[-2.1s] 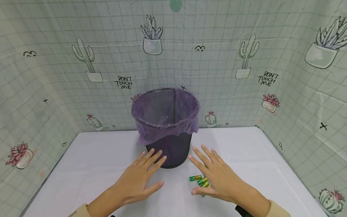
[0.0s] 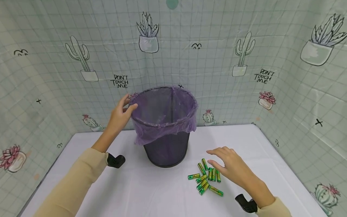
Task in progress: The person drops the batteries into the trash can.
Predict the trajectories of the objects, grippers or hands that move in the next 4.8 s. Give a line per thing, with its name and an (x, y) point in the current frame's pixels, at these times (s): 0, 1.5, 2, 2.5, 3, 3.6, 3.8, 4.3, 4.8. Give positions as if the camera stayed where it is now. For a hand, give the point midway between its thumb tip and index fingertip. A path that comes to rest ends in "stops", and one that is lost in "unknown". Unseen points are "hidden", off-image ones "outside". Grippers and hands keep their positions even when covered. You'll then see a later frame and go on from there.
mesh trash can with purple liner: (164, 127) (165, 128) (166, 132) (168, 136) (171, 138) stops
green and gold battery: (218, 175) (218, 175) (218, 175) (218, 175) (218, 175) (218, 175) (219, 175) (220, 176) (223, 170)
left hand: (135, 99) (136, 106) (136, 108) (137, 113) (139, 115) stops
right hand: (208, 156) (221, 174) (220, 177) (221, 181) (220, 181) (221, 181) (222, 181) (225, 179) (228, 168)

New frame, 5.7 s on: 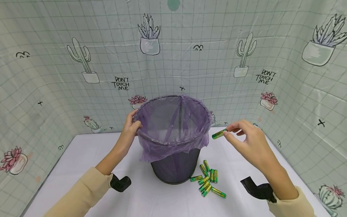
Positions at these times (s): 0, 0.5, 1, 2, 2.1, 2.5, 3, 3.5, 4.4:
green and gold battery: (219, 134) (210, 125) (202, 124) hidden hidden hidden hidden hidden hidden
right hand: (226, 132) (215, 121) (206, 120) (208, 127) (211, 127) (220, 133) (223, 150) (220, 167) (217, 187)

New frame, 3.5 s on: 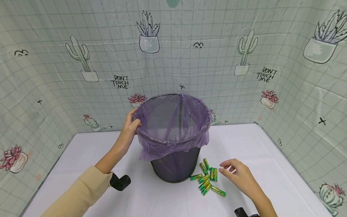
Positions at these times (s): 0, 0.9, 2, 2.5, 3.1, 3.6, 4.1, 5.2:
green and gold battery: (218, 191) (218, 191) (218, 188) (220, 186) (220, 170) (218, 158) (218, 147) (206, 128)
right hand: (220, 166) (217, 186) (218, 188) (220, 183) (220, 170) (220, 157) (219, 146) (209, 127)

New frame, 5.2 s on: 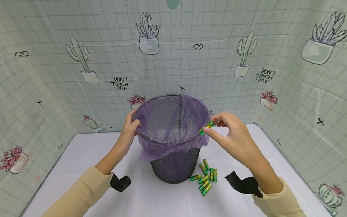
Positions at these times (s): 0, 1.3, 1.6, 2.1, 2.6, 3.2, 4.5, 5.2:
right hand: (209, 127) (202, 130) (206, 132) (217, 142) (220, 159) (219, 171) (218, 173) (218, 174)

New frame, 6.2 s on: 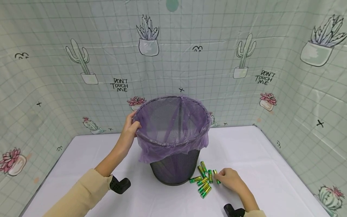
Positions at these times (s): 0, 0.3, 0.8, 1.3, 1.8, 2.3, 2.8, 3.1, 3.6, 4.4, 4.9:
green and gold battery: (216, 177) (216, 169) (219, 150) (217, 127) (202, 121) (203, 122) (201, 124) (203, 126) hidden hidden hidden
right hand: (218, 176) (216, 169) (219, 150) (217, 129) (204, 123) (205, 124) (204, 127) (205, 128) (207, 128) (222, 142) (215, 166)

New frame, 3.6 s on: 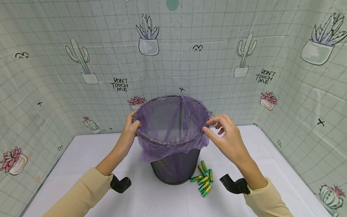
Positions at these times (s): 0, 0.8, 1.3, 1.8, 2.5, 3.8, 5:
green and gold battery: (210, 175) (210, 175) (210, 175) (210, 175) (210, 176) (212, 173) (217, 154)
right hand: (207, 127) (222, 142) (216, 165) (213, 177) (213, 181) (218, 175) (221, 151)

